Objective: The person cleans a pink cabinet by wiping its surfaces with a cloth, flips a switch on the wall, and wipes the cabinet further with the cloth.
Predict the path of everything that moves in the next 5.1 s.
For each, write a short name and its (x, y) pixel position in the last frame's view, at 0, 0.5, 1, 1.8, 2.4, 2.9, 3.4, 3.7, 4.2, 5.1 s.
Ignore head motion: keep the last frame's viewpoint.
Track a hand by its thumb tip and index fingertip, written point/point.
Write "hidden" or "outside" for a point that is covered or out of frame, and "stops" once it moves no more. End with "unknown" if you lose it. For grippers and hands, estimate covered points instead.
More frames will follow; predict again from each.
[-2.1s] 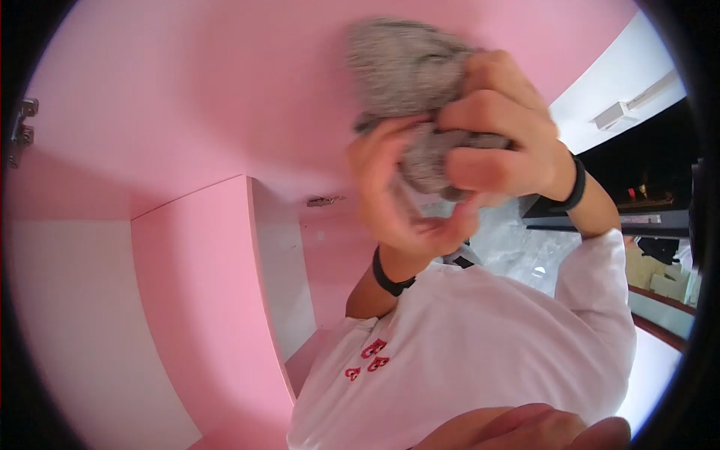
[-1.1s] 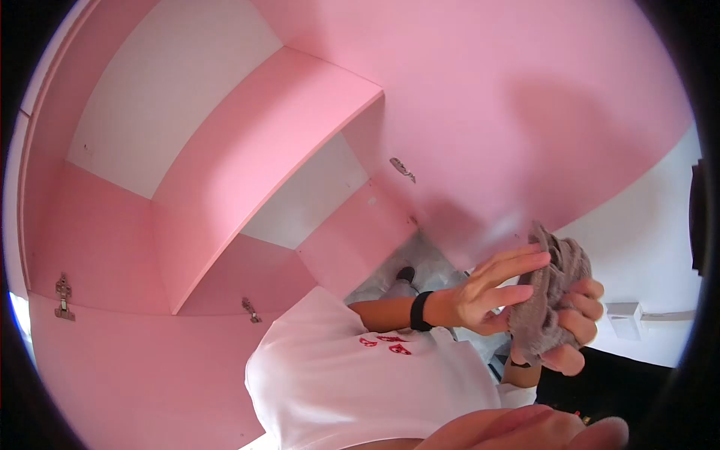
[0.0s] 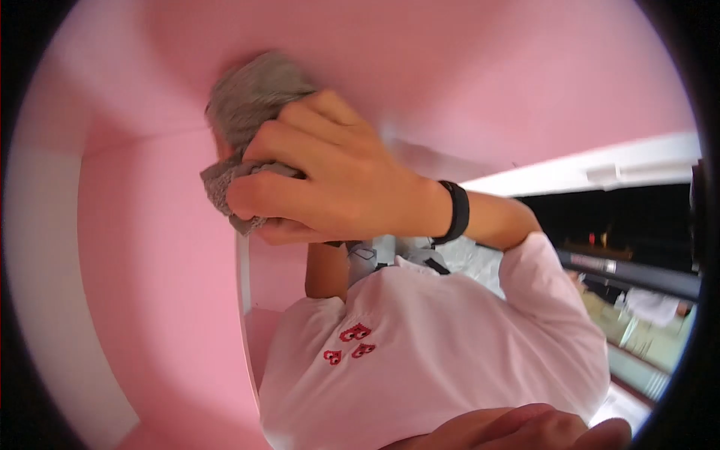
gray cleaning cloth: (250, 129) (557, 137) (591, 158) (206, 112) (497, 129) (606, 197) (458, 112) (252, 107) (298, 118) hidden
left hand: (356, 141)/(305, 109) (530, 180)/(524, 133) (555, 187)/(553, 161) (319, 171)/(291, 145) (510, 167)/(497, 128) (590, 228)/(605, 215) (442, 165)/(431, 127) (329, 134)/(282, 116) (390, 165)/(346, 142) (611, 289)/(626, 271)
right hand: (269, 210)/(254, 199) (562, 212)/(587, 192) (577, 216)/(597, 201) (182, 195)/(169, 188) (499, 188)/(530, 177) (612, 249)/(612, 224) (440, 195)/(465, 160) (217, 196)/(215, 169) (310, 195)/(326, 175) (569, 186)/(559, 184)

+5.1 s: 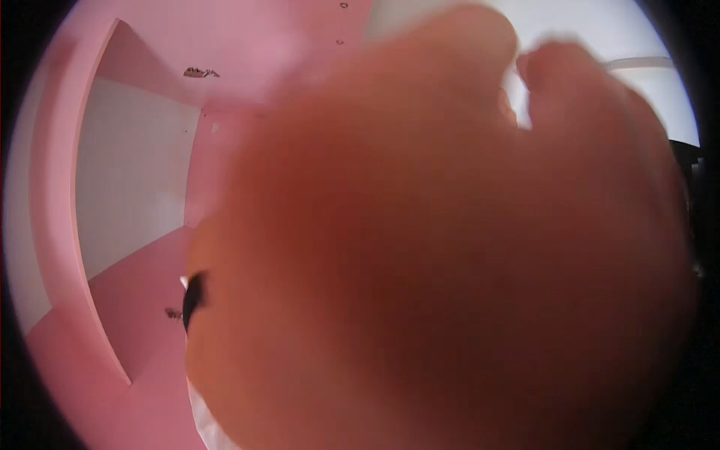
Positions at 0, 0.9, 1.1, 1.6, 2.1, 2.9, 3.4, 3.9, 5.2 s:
gray cleaning cloth: hidden (433, 161) (449, 160) (486, 151) (592, 82) outside outside outside outside
left hand: (525, 177)/(575, 133) (219, 392)/(237, 375) (250, 323)/(273, 292) (423, 162)/(447, 91) (566, 119)/(609, 109) outside outside outside outside
right hand: (498, 86)/(482, 84) (486, 123)/(469, 116) (495, 127)/(481, 123) (535, 146)/(522, 143) (608, 182)/(599, 151) outside outside outside (502, 29)/(565, 56)

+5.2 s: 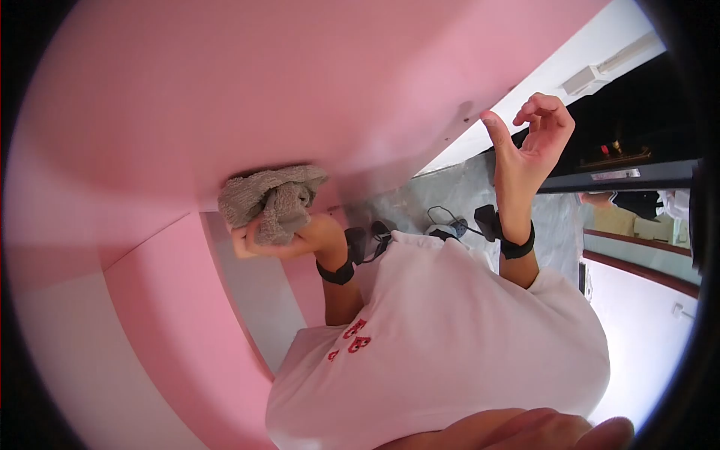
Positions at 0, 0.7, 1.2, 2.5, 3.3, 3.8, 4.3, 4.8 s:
gray cleaning cloth: (271, 199) (280, 197) (278, 197) (278, 197) (289, 194) stops
right hand: (473, 114)/(536, 93) (479, 97)/(494, 87) (527, 72)/(527, 74) (577, 78)/(583, 87) (583, 87)/(592, 106) (569, 89)/(581, 112) (573, 92)/(583, 108) (580, 91)/(586, 107)

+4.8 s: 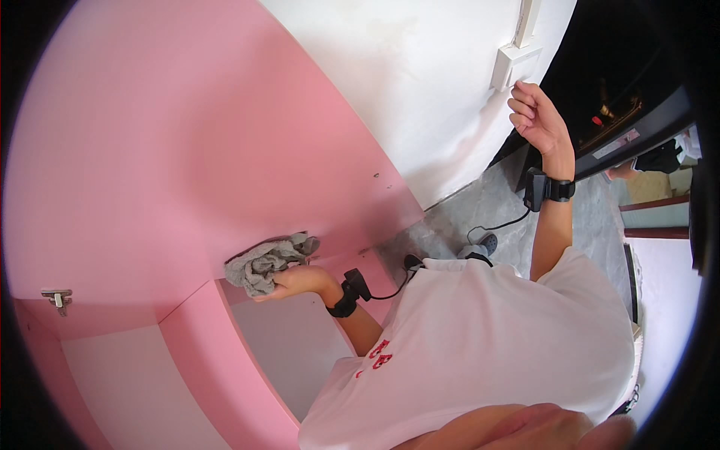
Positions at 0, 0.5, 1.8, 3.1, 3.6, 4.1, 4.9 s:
gray cleaning cloth: (268, 262) (269, 257) (262, 258) (314, 241) (308, 238) (303, 237) (310, 238)
left hand: (260, 271)/(251, 274) (266, 269)/(253, 272) (268, 266)/(248, 262) (315, 254)/(304, 248) (310, 254)/(300, 247) (306, 252)/(298, 246) (312, 245)/(303, 243)
right hand: (519, 79)/(531, 94) (527, 122)/(528, 146) (524, 136)/(521, 128) (522, 119)/(518, 102) (512, 96)/(501, 93) (525, 113)/(523, 96) (483, 119)/(450, 89)

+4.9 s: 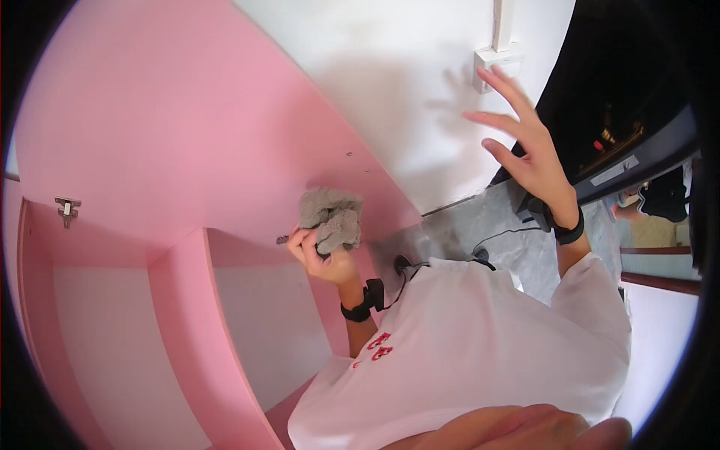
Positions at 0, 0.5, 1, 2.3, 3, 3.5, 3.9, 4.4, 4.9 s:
gray cleaning cloth: (331, 219) (318, 229) (172, 157) (208, 127) (115, 219) (120, 236) (133, 188) (177, 132) (133, 183)
left hand: (331, 227)/(324, 223) (295, 254)/(288, 246) (193, 169)/(164, 159) (231, 119)/(222, 128) (132, 214)/(127, 220) unknown
right hand: (503, 128)/(481, 100) (522, 134)/(526, 88) (189, 203)/(177, 140) (226, 182)/(218, 120) (129, 259)/(110, 233) (143, 259)/(125, 252) (171, 230)/(141, 228) (211, 196)/(182, 186) (151, 234)/(138, 223)

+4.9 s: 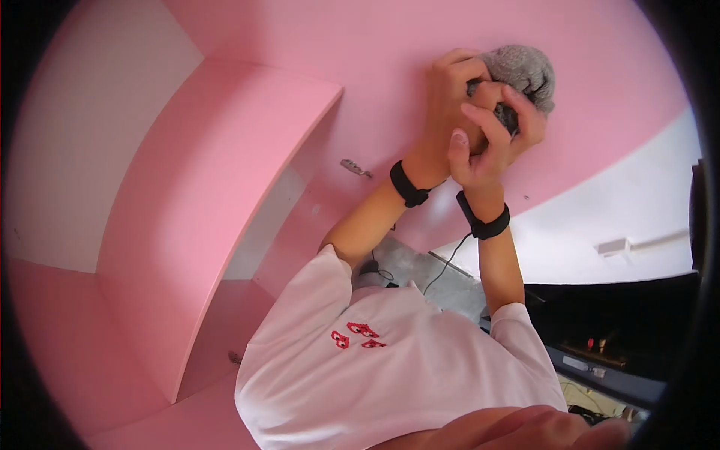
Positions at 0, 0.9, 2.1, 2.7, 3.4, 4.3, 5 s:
gray cleaning cloth: (514, 84) (343, 47) (542, 114) (395, 28) (622, 170) outside (578, 101)
left hand: (504, 103)/(498, 89) (430, 106)/(415, 91) (538, 141)/(531, 123) (411, 127)/(404, 116) (627, 187)/(627, 179) (345, 17)/outside (574, 146)/(577, 124)
right hand: (458, 125)/(466, 102) (347, 93)/(329, 78) (501, 149)/(524, 134) (373, 93)/(362, 87) (560, 196)/(585, 187) (281, 43)/(285, 35) (544, 175)/(544, 164)

